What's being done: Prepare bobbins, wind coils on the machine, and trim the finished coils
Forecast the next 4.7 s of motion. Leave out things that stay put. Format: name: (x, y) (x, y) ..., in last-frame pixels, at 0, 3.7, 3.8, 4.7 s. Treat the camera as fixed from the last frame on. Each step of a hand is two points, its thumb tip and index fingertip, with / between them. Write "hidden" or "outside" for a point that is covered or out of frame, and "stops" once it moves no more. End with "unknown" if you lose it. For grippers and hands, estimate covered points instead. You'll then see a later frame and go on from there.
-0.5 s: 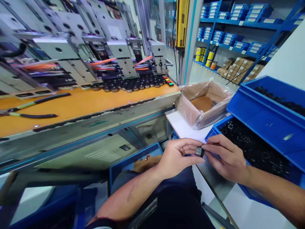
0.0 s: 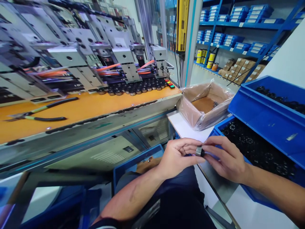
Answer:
silver metal stator core: (199, 151) (180, 143) (185, 143) (197, 153)
black plastic bobbin cap: (203, 153) (178, 143) (182, 143) (195, 152)
black plastic bobbin cap: hidden hidden (253, 116) (202, 154)
left hand: (205, 165)/(202, 145) (188, 154)/(185, 139) (192, 154)/(190, 138) (205, 165)/(202, 147)

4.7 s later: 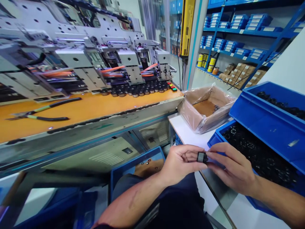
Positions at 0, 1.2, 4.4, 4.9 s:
silver metal stator core: (201, 157) (207, 163) hidden hidden
black plastic bobbin cap: (198, 156) (206, 166) hidden hidden
left hand: (208, 170)/(205, 151) (209, 169)/(211, 156) unknown

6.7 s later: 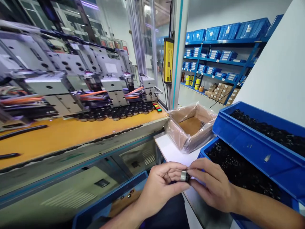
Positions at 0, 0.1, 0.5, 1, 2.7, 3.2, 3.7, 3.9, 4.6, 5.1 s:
silver metal stator core: (183, 176) (184, 175) (186, 180) (185, 181) (171, 176) (166, 174) (175, 173) (181, 177) (183, 185) (187, 188)
black plastic bobbin cap: (187, 177) (188, 177) (190, 182) (189, 183) (171, 173) (163, 174) (172, 173) (178, 176) (180, 184) (184, 190)
black plastic bobbin cap: hidden hidden hidden hidden hidden hidden (206, 156) (191, 180) hidden hidden
black plastic bobbin cap: hidden hidden hidden hidden hidden hidden (205, 157) (191, 180) (187, 186) (191, 185)
left hand: (190, 189)/(187, 169) (191, 189)/(188, 169) (193, 192)/(191, 172) (192, 195)/(189, 174) (174, 181)/(174, 174) (175, 191)/(172, 170) (184, 189)/(183, 167) (190, 191)/(188, 171) (191, 201)/(189, 178) (198, 199)/(189, 181)
right hand: (193, 179)/(186, 173) (192, 182)/(188, 175) (194, 184)/(190, 176) (195, 187)/(188, 179) unknown

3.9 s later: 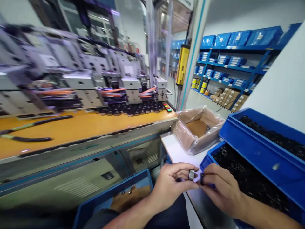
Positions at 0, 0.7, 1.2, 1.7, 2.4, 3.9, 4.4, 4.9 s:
silver metal stator core: (192, 175) (194, 183) (199, 185) (199, 186) (199, 186) hidden hidden (202, 131)
black plastic bobbin cap: (189, 174) (191, 182) (196, 187) hidden hidden hidden hidden hidden
black plastic bobbin cap: (202, 179) (199, 184) (202, 183) (200, 181) (199, 182) hidden hidden hidden
left hand: (201, 189)/(198, 170) (201, 199)/(200, 176) (209, 197)/(201, 179) (201, 191)/(202, 177) (198, 189)/(204, 181) unknown
right hand: (201, 184)/(201, 187) (205, 188)/(201, 185) (204, 195)/(201, 187) (204, 191)/(201, 184) (204, 188)/(199, 180) unknown

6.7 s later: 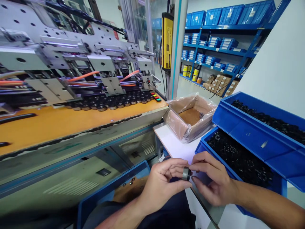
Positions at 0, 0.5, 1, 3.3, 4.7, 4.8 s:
silver metal stator core: (185, 174) (184, 176) (184, 176) (166, 165) outside outside
black plastic bobbin cap: (190, 174) (188, 177) (188, 177) (162, 165) hidden hidden
left hand: (192, 188)/(189, 165) (192, 189)/(190, 168) (191, 191)/(189, 167) (173, 179)/(171, 160) outside unknown

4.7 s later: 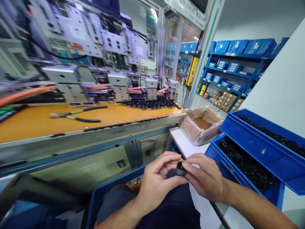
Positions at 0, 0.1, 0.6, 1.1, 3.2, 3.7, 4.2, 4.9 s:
silver metal stator core: (181, 171) (175, 178) (100, 183) (64, 167) hidden hidden hidden hidden
black plastic bobbin cap: (181, 165) (176, 173) (102, 176) (65, 162) hidden hidden hidden hidden
cutting pliers with black and green handles: (76, 115) (76, 115) (76, 115) (76, 115) (32, 51) (51, 12) (14, 7) (25, 23)
left hand: (189, 181)/(183, 162) (182, 186)/(179, 168) (98, 193)/(108, 169) (65, 171)/(73, 161) outside/(51, 53) (48, 98)/(55, 109) (55, 116)/(54, 113) (45, 108)/(46, 104)
right hand: (188, 174)/(181, 167) (182, 176)/(175, 171) (112, 181)/(96, 180) (61, 174)/(49, 165) (47, 38)/(28, 64) (55, 9)/(50, 27) outside/(14, 12) (12, 27)/(17, 22)

